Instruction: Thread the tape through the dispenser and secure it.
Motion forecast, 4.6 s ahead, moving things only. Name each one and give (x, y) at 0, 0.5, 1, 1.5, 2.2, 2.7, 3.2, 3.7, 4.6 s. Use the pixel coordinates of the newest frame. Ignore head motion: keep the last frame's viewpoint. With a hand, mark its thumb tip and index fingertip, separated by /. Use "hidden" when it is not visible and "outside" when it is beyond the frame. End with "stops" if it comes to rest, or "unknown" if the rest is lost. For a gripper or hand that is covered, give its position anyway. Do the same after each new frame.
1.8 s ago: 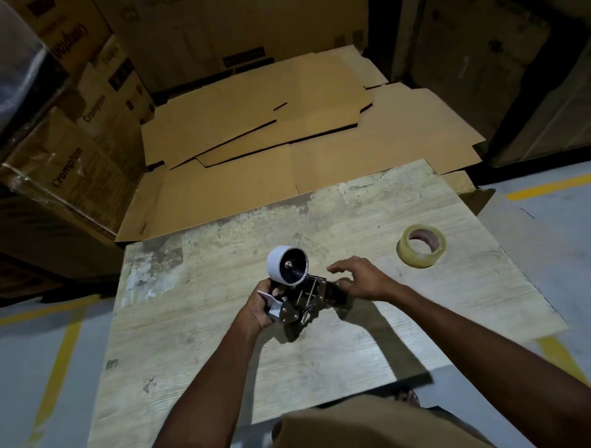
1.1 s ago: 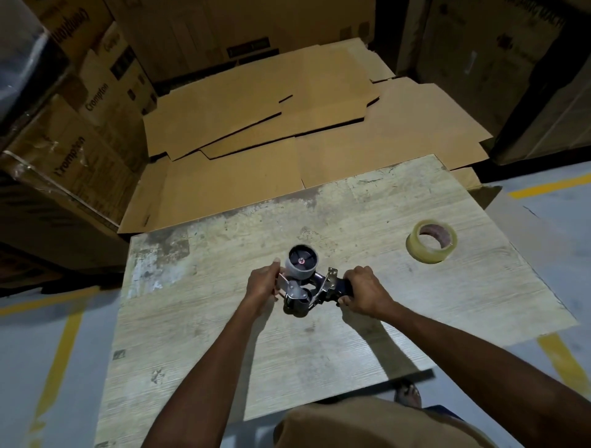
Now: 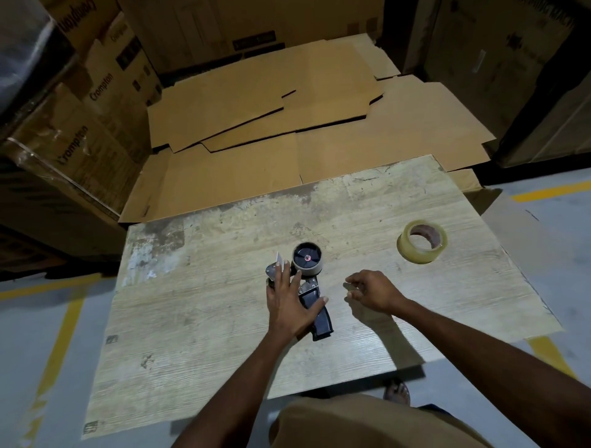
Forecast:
black and metal tape dispenser: (305, 286) (304, 281) (302, 277) (304, 282) (311, 278) (315, 277) (315, 277) (315, 276) (317, 283)
empty white tape core: (307, 259) (328, 283) (323, 283) (322, 287) (325, 282) (326, 284) (326, 286) (327, 284) (328, 290)
left hand: (324, 294)/(300, 270) (294, 306)/(299, 277) (284, 268)/(275, 269) (300, 245)/(289, 268) (303, 246)/(296, 280) (309, 246)/(298, 277) (310, 241)/(299, 275) (311, 240)/(300, 275) (313, 247)/(299, 281)
right hand: (349, 294)/(348, 279) (352, 272)/(353, 273) (319, 301)/(326, 258) (312, 304)/(324, 269) (316, 301)/(325, 266) (321, 304)/(325, 273) (325, 308)/(324, 272) stops

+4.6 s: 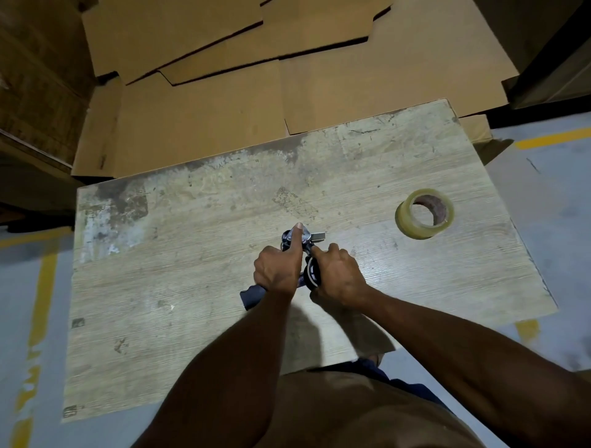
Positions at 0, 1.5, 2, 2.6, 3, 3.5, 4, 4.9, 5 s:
empty white tape core: (317, 272) (322, 274) (324, 274) (323, 273) (324, 266) (328, 266) stops
right hand: (315, 294)/(313, 249) (333, 263)/(333, 254) (328, 261)/(328, 250) (330, 258)/(337, 260) (333, 256)/(343, 258) (333, 288)/(330, 276) (324, 287)/(327, 274) (339, 286)/(335, 281) (340, 283)/(336, 280)

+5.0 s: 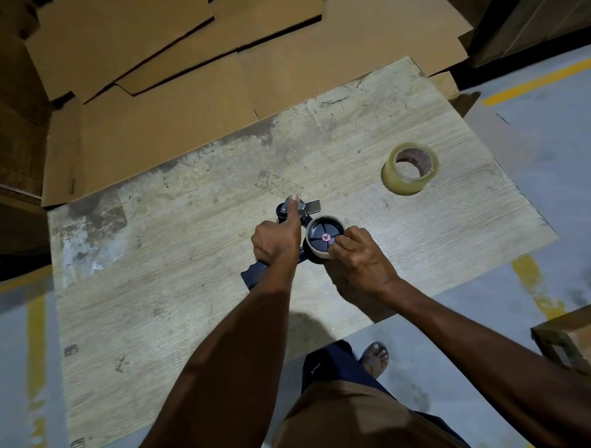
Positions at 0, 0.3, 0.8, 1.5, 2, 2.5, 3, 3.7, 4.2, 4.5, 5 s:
right hand: (338, 250)/(334, 248) (344, 235)/(345, 234) (340, 239)/(336, 227) (346, 233)/(346, 228) (318, 261)/(322, 252) (337, 263)/(332, 255) (345, 261)/(338, 256) (336, 223)/(334, 210) (344, 228)/(355, 228) (342, 228)/(354, 232) (319, 255)/(323, 203)

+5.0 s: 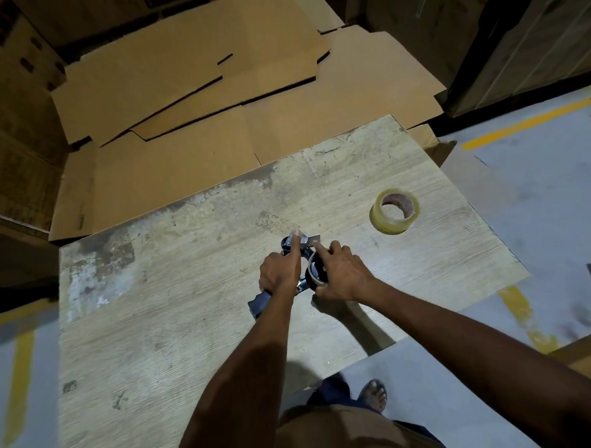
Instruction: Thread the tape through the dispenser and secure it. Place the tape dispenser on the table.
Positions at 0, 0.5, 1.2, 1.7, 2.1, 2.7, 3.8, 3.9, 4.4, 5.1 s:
empty white tape core: (320, 272) (321, 275) (326, 273) (371, 248) (458, 227) hidden (449, 244) stops
yellowish clear tape roll: (395, 211) (395, 211) (395, 211) (395, 211) (395, 211) (395, 211) (359, 224) (357, 225) (346, 236) (340, 213)
left hand: (297, 230)/(290, 270) (301, 231)/(287, 268) (306, 229)/(287, 257) (300, 222)/(283, 259) (298, 225)/(285, 265) (301, 223)/(294, 267) (354, 237)/(346, 194) (347, 235)/(342, 203) (320, 220)/(322, 221) (329, 209)/(321, 205)
right hand: (315, 290)/(318, 242) (314, 298)/(312, 259) (333, 294)/(319, 261) (372, 265)/(366, 224) (443, 238)/(477, 211) (401, 231)/(432, 182) (373, 260)/(372, 187) (370, 258)/(368, 187) (358, 266)/(351, 193) (353, 262)/(361, 174)

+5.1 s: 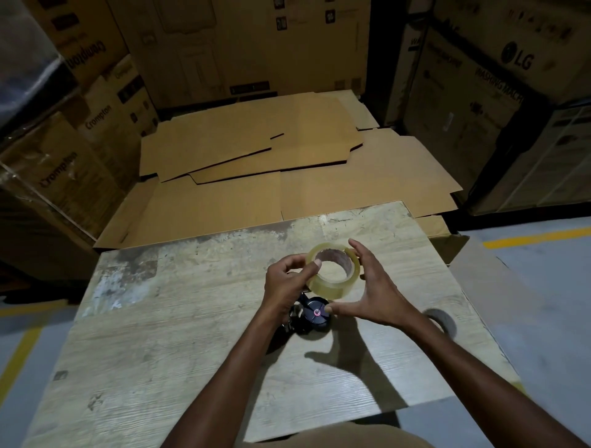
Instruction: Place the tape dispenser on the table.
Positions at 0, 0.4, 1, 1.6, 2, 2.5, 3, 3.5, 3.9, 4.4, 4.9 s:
black and metal tape dispenser: (299, 318) (299, 318) (299, 318) (299, 318) (282, 310) (282, 308) stops
yellowish clear tape roll: (332, 271) (347, 274) (338, 293) (319, 305) stops
left hand: (318, 262)/(314, 258) (323, 269)/(322, 265) (302, 271)/(305, 277) (274, 304)/(276, 309) (295, 298)/(287, 296) (297, 297)/(288, 294) (301, 299)/(291, 296) (300, 303)/(284, 299) stops
right hand: (327, 309)/(348, 238) (337, 298)/(355, 246) (329, 315)/(343, 266) (302, 328)/(329, 282) (296, 325)/(326, 279) (337, 301)/(336, 300) (336, 299)/(339, 302) (338, 297)/(338, 298) (337, 299)/(340, 300) (335, 301)/(339, 303) (334, 302)/(337, 305)

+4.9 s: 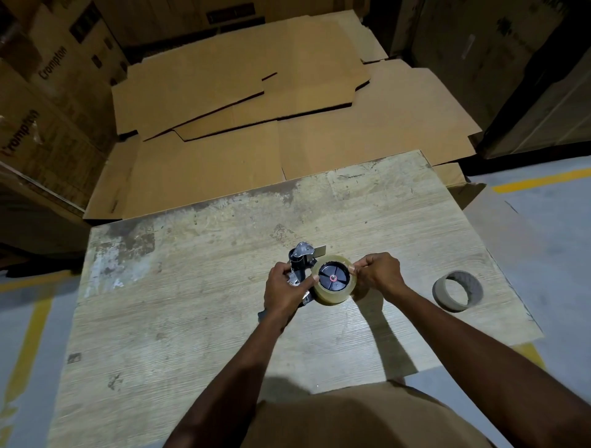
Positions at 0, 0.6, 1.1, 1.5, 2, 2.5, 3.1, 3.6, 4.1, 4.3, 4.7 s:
black and metal tape dispenser: (300, 279) (295, 289) (292, 292) (306, 290) (335, 285) (347, 266) (351, 249) (355, 246) (361, 253) (349, 266) (325, 288)
yellowish clear tape roll: (333, 279) (331, 279) (330, 282) (341, 284) (349, 268) (365, 236) (370, 217) (380, 217) (381, 222) (368, 236) (343, 260)
left hand: (319, 275)/(298, 272) (265, 283)/(264, 292) (241, 277)/(243, 282) (268, 275)/(269, 267) (295, 252)/(305, 241) (319, 249)/(338, 239) (322, 233)/(330, 231) (333, 239)/(332, 239) (326, 254)/(334, 228) (308, 274)/(322, 244) (291, 293)/(302, 267)
right hand: (352, 271)/(355, 273) (325, 279)/(332, 306) (296, 285)/(278, 305) (316, 284)/(297, 296) (355, 278)/(332, 299) (367, 251)/(339, 278) (366, 234)/(346, 269) (373, 232)/(350, 262) (378, 242)/(357, 273) (365, 256)/(349, 287) (336, 279)/(325, 313)

